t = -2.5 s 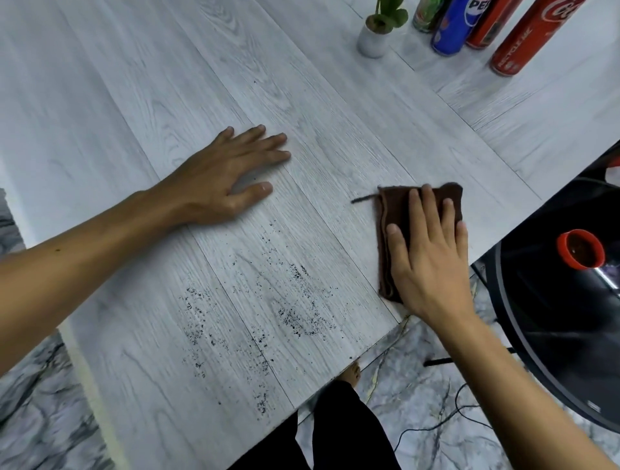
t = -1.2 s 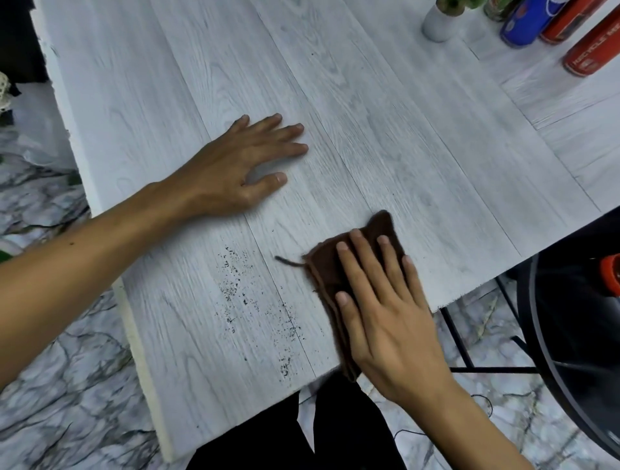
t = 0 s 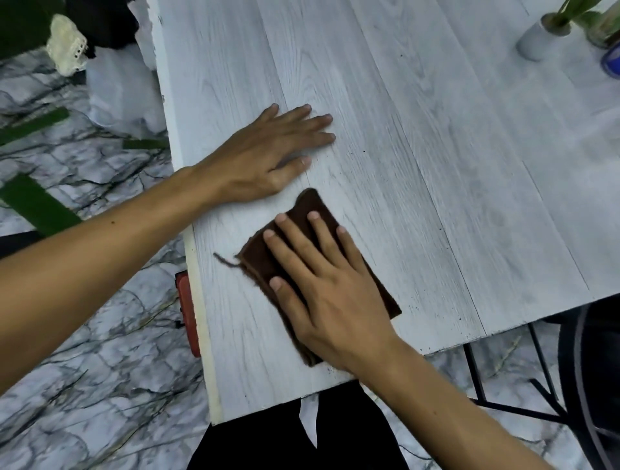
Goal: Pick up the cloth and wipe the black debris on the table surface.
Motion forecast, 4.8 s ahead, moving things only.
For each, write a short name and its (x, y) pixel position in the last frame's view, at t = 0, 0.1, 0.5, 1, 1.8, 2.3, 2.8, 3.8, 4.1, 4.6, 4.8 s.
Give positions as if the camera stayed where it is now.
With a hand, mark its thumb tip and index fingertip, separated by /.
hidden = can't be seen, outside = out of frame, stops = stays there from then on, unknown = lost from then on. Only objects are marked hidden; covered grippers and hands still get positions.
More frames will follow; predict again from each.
brown cloth: (315, 274) (311, 299) (378, 316) (408, 243) (423, 294) (513, 235) (415, 241) (511, 264) (512, 219) (557, 207) (578, 237)
left hand: (308, 158)/(332, 132) (307, 162)/(332, 136) (307, 182)/(328, 151) (312, 175)/(335, 141) (378, 192)/(398, 156) (405, 177)/(425, 141) (397, 152)/(424, 125) (453, 175)/(474, 143) (455, 169)/(472, 129) (478, 180)/(490, 141) (514, 201)/(521, 158)
right hand: (278, 277)/(274, 230) (276, 307)/(265, 260) (369, 348)/(357, 296) (376, 232)/(401, 189) (401, 319)/(408, 266) (488, 216)/(517, 186) (383, 238)/(391, 193) (489, 274)/(488, 228) (492, 223)/(486, 178) (545, 200)/(545, 162) (563, 230)/(559, 191)

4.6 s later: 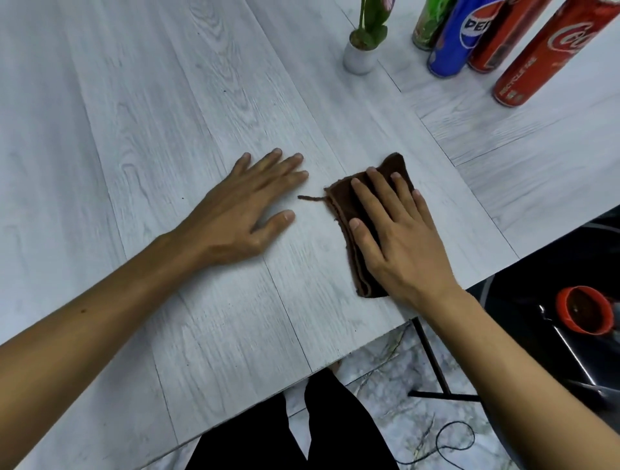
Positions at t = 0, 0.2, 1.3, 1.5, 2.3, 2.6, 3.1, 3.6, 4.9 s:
brown cloth: (376, 223) (386, 252) (376, 244) (371, 245) (377, 248) (379, 255) (389, 266) (397, 274) (522, 368)
left hand: (291, 211)/(302, 168) (318, 230)/(326, 182) (395, 273)/(382, 240) (391, 278)/(379, 249) (410, 274)/(396, 257) (418, 285)/(402, 274) (424, 312)/(409, 291) (441, 324)/(429, 306) (601, 403)/(608, 379)
right hand: (358, 220)/(361, 179) (371, 249)/(373, 208) (429, 271)/(419, 227) (431, 270)/(420, 244) (440, 276)/(436, 246) (448, 276)/(445, 256) (467, 303)/(466, 276) (496, 310)/(498, 286) outside

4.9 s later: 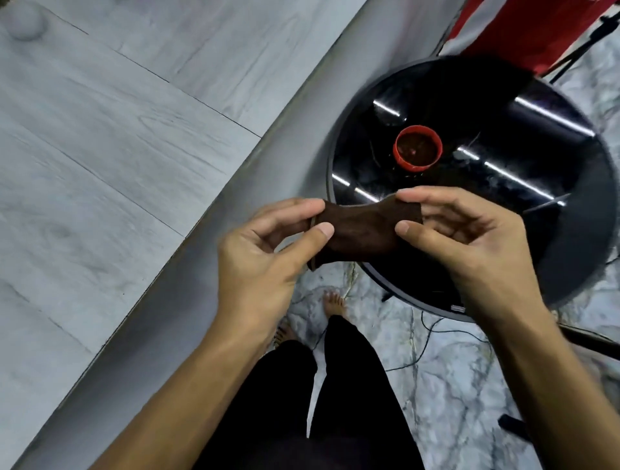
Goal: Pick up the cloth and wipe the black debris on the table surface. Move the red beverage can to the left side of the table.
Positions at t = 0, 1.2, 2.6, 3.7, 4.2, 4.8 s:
brown cloth: (364, 231) (421, 252) (426, 249) (426, 249) hidden hidden
left hand: (326, 228)/(318, 204) (419, 233)/(420, 222) (460, 235)/(462, 201) (205, 131)/(186, 77) (138, 56)/(102, 4) (154, 44)/outside
right hand: (402, 229)/(405, 197) (458, 251)/(464, 236) (476, 249)/(492, 218) (262, 121)/(287, 63) outside outside

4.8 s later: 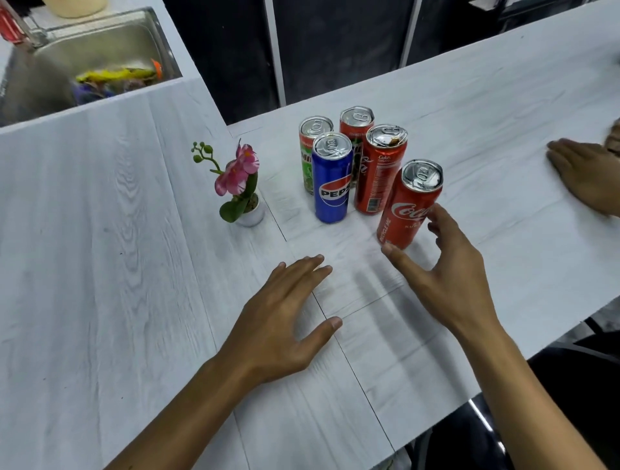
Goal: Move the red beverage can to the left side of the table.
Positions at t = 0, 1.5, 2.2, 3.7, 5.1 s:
red Coca-Cola can: (410, 205) (406, 219) (306, 248) outside outside
left hand: (340, 319)/(330, 263) (345, 305)/(334, 259) (239, 335)/(229, 282) outside outside
right hand: (386, 245)/(433, 201) (377, 239)/(409, 203) (268, 289)/(302, 229) outside outside

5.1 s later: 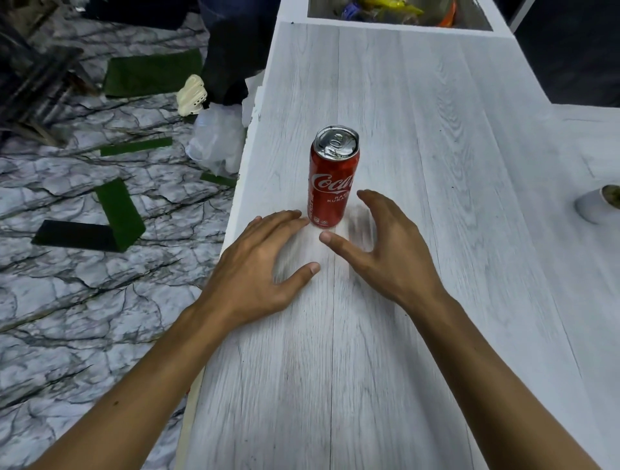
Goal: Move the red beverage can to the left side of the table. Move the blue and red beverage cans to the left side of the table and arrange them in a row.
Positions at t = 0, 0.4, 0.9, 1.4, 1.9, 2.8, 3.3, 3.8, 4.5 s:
blue Pepsi can: outside outside outside outside outside outside outside outside (528, 216)
left hand: (315, 262)/(304, 217) (352, 296)/(338, 241) (481, 340)/(465, 273) outside outside outside outside outside (564, 252)/(521, 209)
right hand: (325, 233)/(361, 186) (370, 284)/(388, 234) (502, 338)/(518, 281) outside outside outside outside outside (591, 264)/outside

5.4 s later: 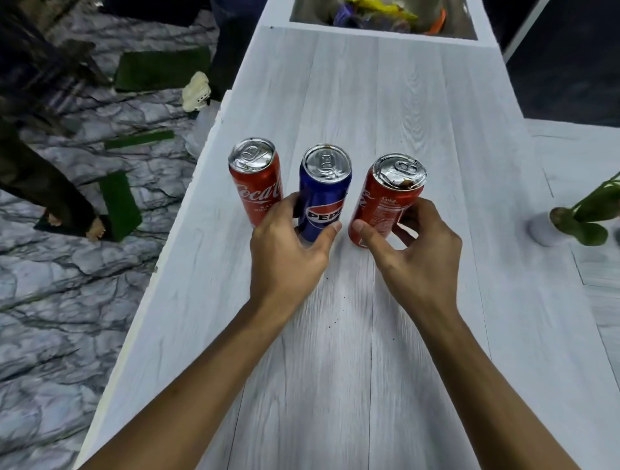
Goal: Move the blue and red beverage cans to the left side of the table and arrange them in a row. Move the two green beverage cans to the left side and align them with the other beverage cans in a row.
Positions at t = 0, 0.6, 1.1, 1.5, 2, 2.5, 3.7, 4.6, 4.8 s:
red Coca-Cola can with dented top: (386, 201) (380, 199) (379, 195) (370, 204) stops
left hand: (338, 222)/(307, 189) (339, 215)/(305, 185) (336, 217)/(300, 186) (335, 252)/(290, 215) (398, 308)/(380, 256) (537, 361)/(520, 297) outside outside outside
right hand: (358, 221)/(396, 195) (353, 217)/(388, 194) (350, 218)/(390, 194) (365, 250)/(402, 219) (416, 316)/(430, 272) (551, 368)/(564, 323) outside outside outside

